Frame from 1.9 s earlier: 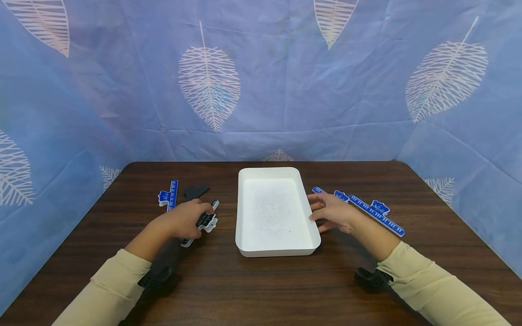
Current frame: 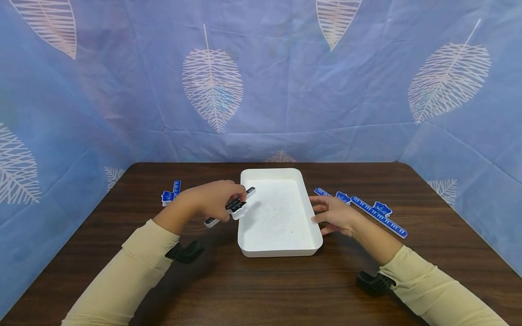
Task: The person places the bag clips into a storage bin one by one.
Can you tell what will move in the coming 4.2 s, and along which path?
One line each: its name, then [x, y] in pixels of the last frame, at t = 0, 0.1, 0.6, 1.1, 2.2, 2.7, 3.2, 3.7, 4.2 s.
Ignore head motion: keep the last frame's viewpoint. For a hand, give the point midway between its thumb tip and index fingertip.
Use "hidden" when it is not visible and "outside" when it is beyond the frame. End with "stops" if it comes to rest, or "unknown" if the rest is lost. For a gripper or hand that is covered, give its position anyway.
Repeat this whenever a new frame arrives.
black-and-white piano-pattern bag clip: [233, 206] [236, 205] [252, 200] [268, 199] [277, 199] stops
left hand: [242, 210] [246, 209] [259, 205] [274, 205] [283, 202] [288, 200] [290, 197] [290, 202] [288, 204]

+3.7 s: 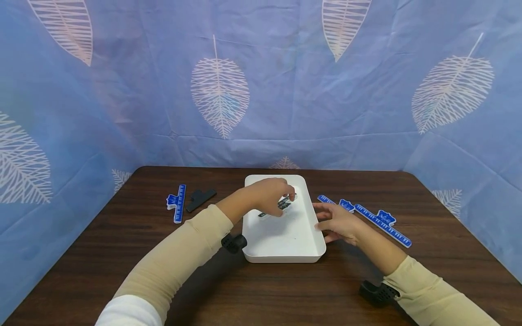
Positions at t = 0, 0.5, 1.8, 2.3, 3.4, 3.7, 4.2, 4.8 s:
left hand: [293, 208] [292, 209] [245, 219] [229, 215] [209, 206] [209, 203] [211, 201] [212, 200]

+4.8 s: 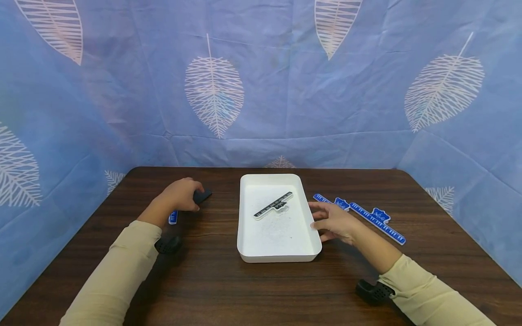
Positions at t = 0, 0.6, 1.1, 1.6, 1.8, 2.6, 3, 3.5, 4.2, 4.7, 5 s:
plain black bag clip: [197, 198] [197, 198] [199, 199] [202, 201] [204, 200] [215, 200] [226, 196] [244, 192] [260, 190] [266, 194] [265, 195]
left hand: [207, 200] [206, 196] [209, 199] [213, 201] [215, 202] [224, 200] [237, 196] [256, 192] [273, 191] [278, 193] [277, 196]

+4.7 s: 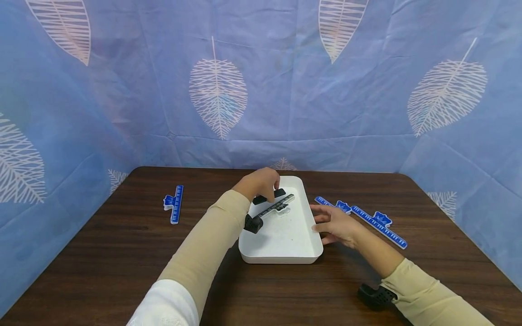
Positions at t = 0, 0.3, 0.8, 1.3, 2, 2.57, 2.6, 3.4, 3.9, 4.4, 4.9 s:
left hand: [280, 195] [278, 197] [274, 198] [273, 197] [281, 191] [287, 194] [287, 194] [275, 199] [264, 203] [246, 204] [226, 201]

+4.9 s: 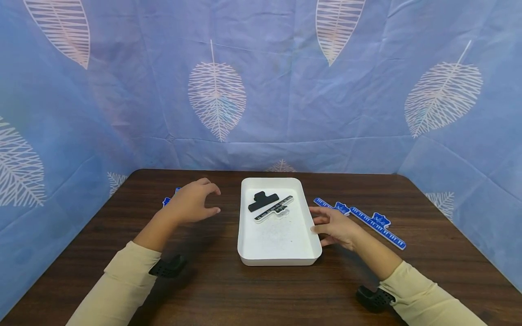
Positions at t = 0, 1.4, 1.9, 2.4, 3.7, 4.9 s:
blue piano-pattern bag clip: [172, 201] [172, 201] [175, 205] [174, 208] [200, 200] [234, 200]
left hand: [225, 203] [186, 200] [185, 204] [187, 207] [214, 199] [249, 200]

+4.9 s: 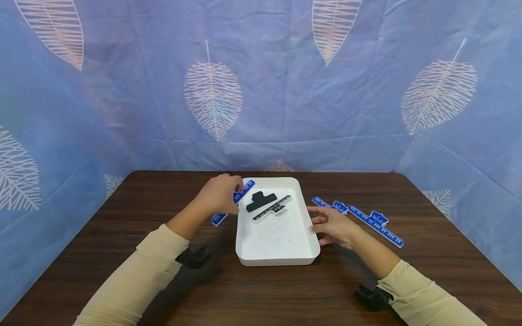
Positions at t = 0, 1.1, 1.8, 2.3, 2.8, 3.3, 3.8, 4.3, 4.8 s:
blue piano-pattern bag clip: [232, 201] [256, 199] [257, 206] [258, 211] stops
left hand: [246, 200] [269, 199] [268, 206] [267, 207] [272, 201] [268, 206] [257, 210] [247, 211] [246, 212]
right hand: [314, 219] [314, 218] [314, 218] [314, 219] [313, 219] [314, 219] [318, 219] [324, 221] [338, 216]

